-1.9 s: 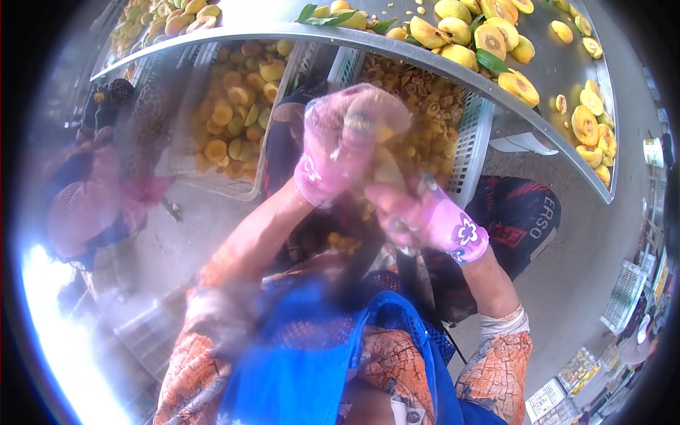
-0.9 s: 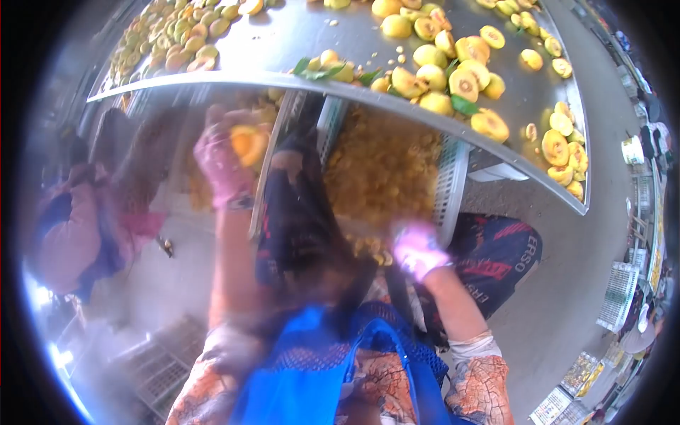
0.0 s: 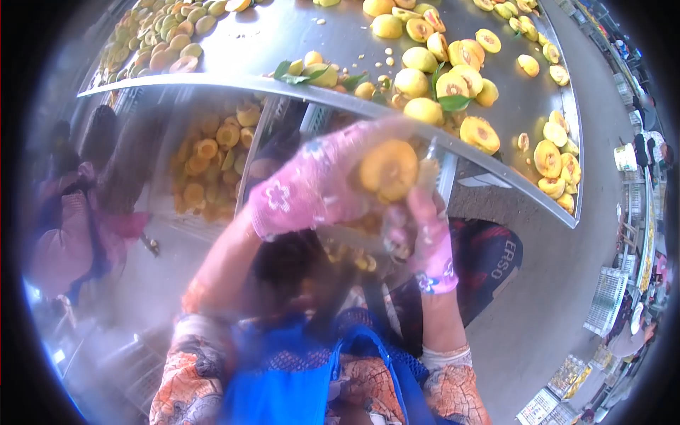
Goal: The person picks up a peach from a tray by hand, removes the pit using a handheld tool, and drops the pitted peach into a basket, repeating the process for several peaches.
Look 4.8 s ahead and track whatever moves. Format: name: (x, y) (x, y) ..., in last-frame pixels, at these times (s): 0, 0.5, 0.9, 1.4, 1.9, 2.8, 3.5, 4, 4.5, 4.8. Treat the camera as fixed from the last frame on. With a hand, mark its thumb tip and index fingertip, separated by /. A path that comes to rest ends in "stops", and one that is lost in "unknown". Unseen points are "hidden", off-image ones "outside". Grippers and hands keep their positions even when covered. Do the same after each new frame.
wooden-handled pitting tool: (427, 173) (364, 202) (360, 209) (361, 215) (368, 209) (392, 185) (413, 163) (395, 171) (380, 196) (354, 203)
yellow peach half: (389, 170) (336, 173) (346, 182) (353, 198) (355, 183) (360, 175) (369, 179) (359, 187) (325, 174) (340, 176)
left hand: (380, 206)/(402, 125) (294, 141)/(343, 140) (326, 164)/(355, 155) (365, 169)/(368, 188) (346, 154)/(373, 158) (348, 158)/(368, 151) (372, 187)/(354, 162) (364, 209)/(368, 165) (295, 140)/(320, 130) (316, 156)/(341, 145)
right hand: (404, 190)/(400, 179) (350, 238)/(361, 205) (352, 243)/(339, 221) (355, 242)/(342, 221) (357, 243)/(337, 223) (364, 219)/(368, 196) (389, 190)/(402, 166) (371, 209)/(385, 178) (357, 218)/(365, 197) (343, 247)/(329, 211)

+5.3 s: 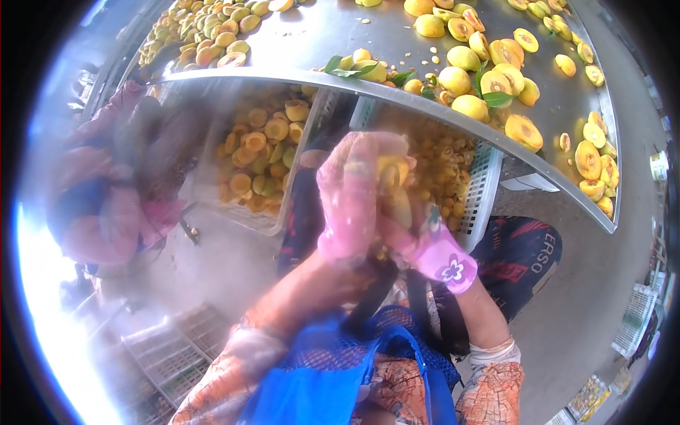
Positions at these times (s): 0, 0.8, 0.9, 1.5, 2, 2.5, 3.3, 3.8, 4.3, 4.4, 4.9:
wooden-handled pitting tool: (398, 202) (403, 203) (407, 200) (406, 200) (398, 205) (398, 208) (398, 212) (427, 189) (419, 184) (415, 188) (417, 191)
yellow peach half: (391, 173) (410, 174) (402, 177) (410, 179) (399, 181) (248, 134) hidden hidden hidden hidden hidden
yellow peach half: (371, 71) (371, 71) (371, 71) (371, 71) (371, 71) (371, 71) (374, 65) (356, 94) (407, 159) (407, 161) (409, 171)
left hand: (361, 141)/(398, 149) (401, 143)/(417, 151) (395, 143)/(424, 151) (426, 147)/(423, 172) (392, 131)/(421, 168) (222, 110)/(246, 104) (386, 71)/(381, 45) (316, 53)/(366, 56) (393, 115)/(419, 129) (394, 122)/(421, 137) (416, 149)/(431, 149)
right hand: (395, 242)/(378, 210) (391, 231)/(382, 208) (392, 224)/(387, 217) (397, 219)/(399, 238) (407, 220)/(402, 240) (429, 237)/(431, 223) (394, 233)/(409, 206) (409, 226)/(419, 195) (410, 221)/(400, 194) (410, 221)/(396, 194) (420, 228)/(407, 199)

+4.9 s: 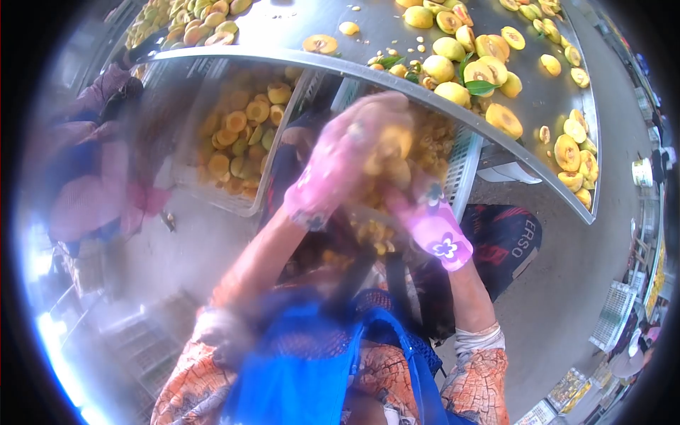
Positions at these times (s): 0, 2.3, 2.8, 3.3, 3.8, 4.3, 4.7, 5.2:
wooden-handled pitting tool: (396, 171) (399, 174) (396, 171) (391, 166) (395, 171) (388, 204) (404, 197) (422, 159)
yellow peach half: (391, 146) (244, 106) hidden hidden hidden hidden hidden hidden
yellow peach half with leaves: (320, 44) (320, 44) (348, 39) (357, 117) (393, 137) (396, 171) (407, 163) (262, 107)
left hand: (400, 120)/(414, 126) (235, 74)/(252, 76) (350, 43)/(348, 29) (333, 73)/(372, 83) (367, 93)/(406, 118) (414, 128)/(410, 165) (399, 99)/(430, 148) (235, 77)/(265, 78)
right hand: (399, 207)/(387, 178) (402, 196)/(409, 187) (390, 223)/(395, 210) (375, 204)/(387, 166) (393, 207)/(378, 180) (378, 232)/(371, 219) (415, 214)/(403, 237) (399, 190)/(401, 191)

